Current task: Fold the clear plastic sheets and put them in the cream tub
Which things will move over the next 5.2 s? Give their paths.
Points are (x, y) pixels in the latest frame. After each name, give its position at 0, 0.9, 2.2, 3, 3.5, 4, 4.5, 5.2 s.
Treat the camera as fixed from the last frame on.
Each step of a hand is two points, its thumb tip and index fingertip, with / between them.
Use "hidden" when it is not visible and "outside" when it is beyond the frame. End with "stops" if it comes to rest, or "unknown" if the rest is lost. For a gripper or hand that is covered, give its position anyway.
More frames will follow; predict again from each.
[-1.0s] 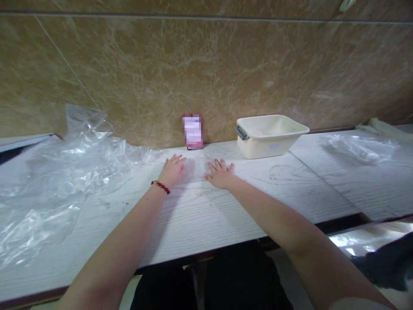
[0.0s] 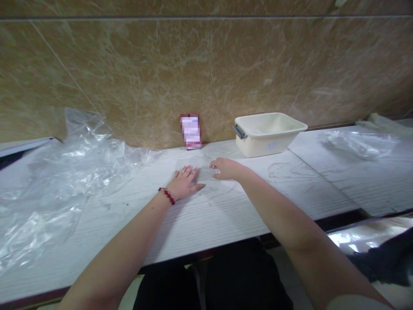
clear plastic sheet: (198, 168) (194, 167) (193, 158) (195, 172) (197, 172) (198, 170) (196, 166) (193, 166)
left hand: (202, 184)/(196, 168) (201, 181)/(198, 169) (185, 157)/(191, 153) (187, 168)/(191, 160) (180, 165)/(183, 164) (190, 171)/(192, 162) (186, 167)/(187, 156) (185, 167)/(186, 154)
right hand: (213, 176)/(209, 168) (213, 175)/(200, 169) unknown

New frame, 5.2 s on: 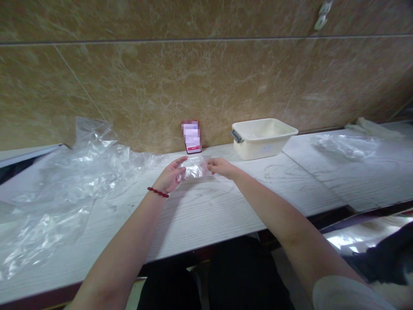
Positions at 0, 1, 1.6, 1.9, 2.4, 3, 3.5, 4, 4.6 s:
clear plastic sheet: (194, 169) (196, 167) (200, 169) (202, 171) (204, 166) (205, 190) (198, 177) (202, 167) (243, 115)
left hand: (187, 169)/(188, 158) (189, 171)/(189, 160) (194, 172)/(193, 162) (196, 171)/(197, 162) (196, 170)/(196, 163) (202, 184)/(208, 181) (199, 179)/(200, 167) (200, 183)/(198, 158) (200, 184)/(201, 165)
right hand: (204, 167)/(201, 168) (205, 162)/(209, 160) (211, 152)/(207, 160) (210, 157)/(210, 166) (214, 152)/(214, 160) (203, 163)/(205, 170) (203, 170)/(206, 171) (208, 163)/(210, 163) (249, 114)/(250, 115)

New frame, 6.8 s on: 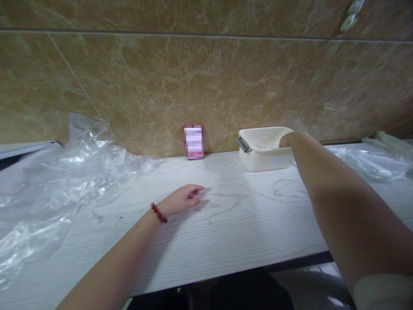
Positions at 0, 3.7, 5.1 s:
clear plastic sheet: hidden (127, 164) (199, 140)
left hand: (202, 200)/(205, 190) (115, 168)/(109, 157) (186, 134)/(185, 132)

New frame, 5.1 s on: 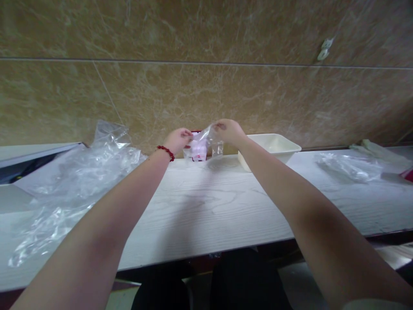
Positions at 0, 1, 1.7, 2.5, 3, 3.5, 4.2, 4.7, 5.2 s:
clear plastic sheet: (204, 144) (205, 187) (206, 191) (207, 194) (203, 192) (206, 193) stops
left hand: (194, 139)/(193, 137) (179, 184)/(182, 183) (183, 177)/(182, 178) (198, 183)/(201, 178) (191, 180)/(185, 172) (210, 208)/(206, 189) (205, 199)/(202, 185) (198, 181)/(196, 173) (202, 177)/(204, 169)
right hand: (214, 128)/(212, 127) (210, 207)/(208, 205) (212, 223)/(207, 210) (213, 188)/(208, 184) (209, 192)/(207, 179) (207, 186)/(203, 176) (205, 170)/(203, 164) (217, 181)/(219, 172) (214, 185)/(216, 174)

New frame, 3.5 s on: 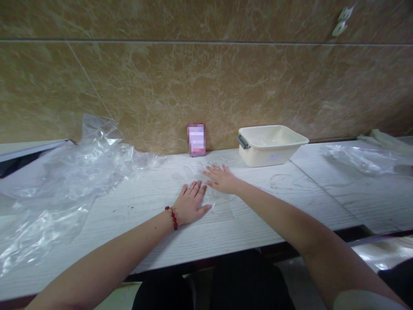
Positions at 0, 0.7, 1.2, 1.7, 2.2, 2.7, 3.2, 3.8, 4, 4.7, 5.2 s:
left hand: (210, 207)/(206, 187) (205, 198)/(201, 183) (197, 178)/(195, 169) (201, 174)/(203, 165) (204, 169)/(203, 162) (184, 217)/(190, 202) (194, 210)/(198, 197) (220, 202)/(222, 193) (219, 201)/(222, 192) (217, 180)/(218, 178) (210, 187)/(214, 183)
right hand: (206, 184)/(202, 173) (204, 167)/(202, 159) (217, 178)/(219, 168) (214, 182)/(216, 170) (206, 211)/(205, 193) (233, 225)/(224, 211) (235, 181)/(236, 176) (231, 177)/(231, 178) (228, 176)/(229, 174) (223, 191)/(218, 179) (225, 189)/(221, 186)

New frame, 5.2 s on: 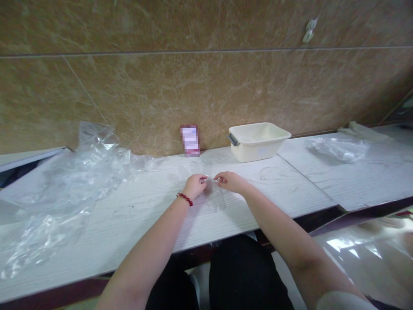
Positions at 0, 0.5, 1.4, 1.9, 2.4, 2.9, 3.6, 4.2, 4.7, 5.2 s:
clear plastic sheet: (205, 187) (206, 185) (205, 185) (205, 184) (206, 181) (201, 178) (195, 178) (192, 180) (193, 180) (197, 184)
left hand: (205, 182)/(208, 178) (204, 183)/(208, 178) (203, 183)/(206, 178) (203, 184)/(207, 178) (202, 183)/(204, 177) (208, 195)/(208, 186) (174, 177)/(171, 177) (179, 172)/(176, 164) (182, 183)/(182, 177) (183, 184)/(181, 181)
right hand: (219, 183)/(215, 181) (214, 183)/(212, 180) (215, 188)/(211, 180) (211, 188)/(209, 181) (215, 182)/(214, 177) (212, 189)/(212, 178) (212, 187)/(214, 177) (181, 175)/(181, 164) (191, 171)/(187, 172) (196, 175)/(191, 177)

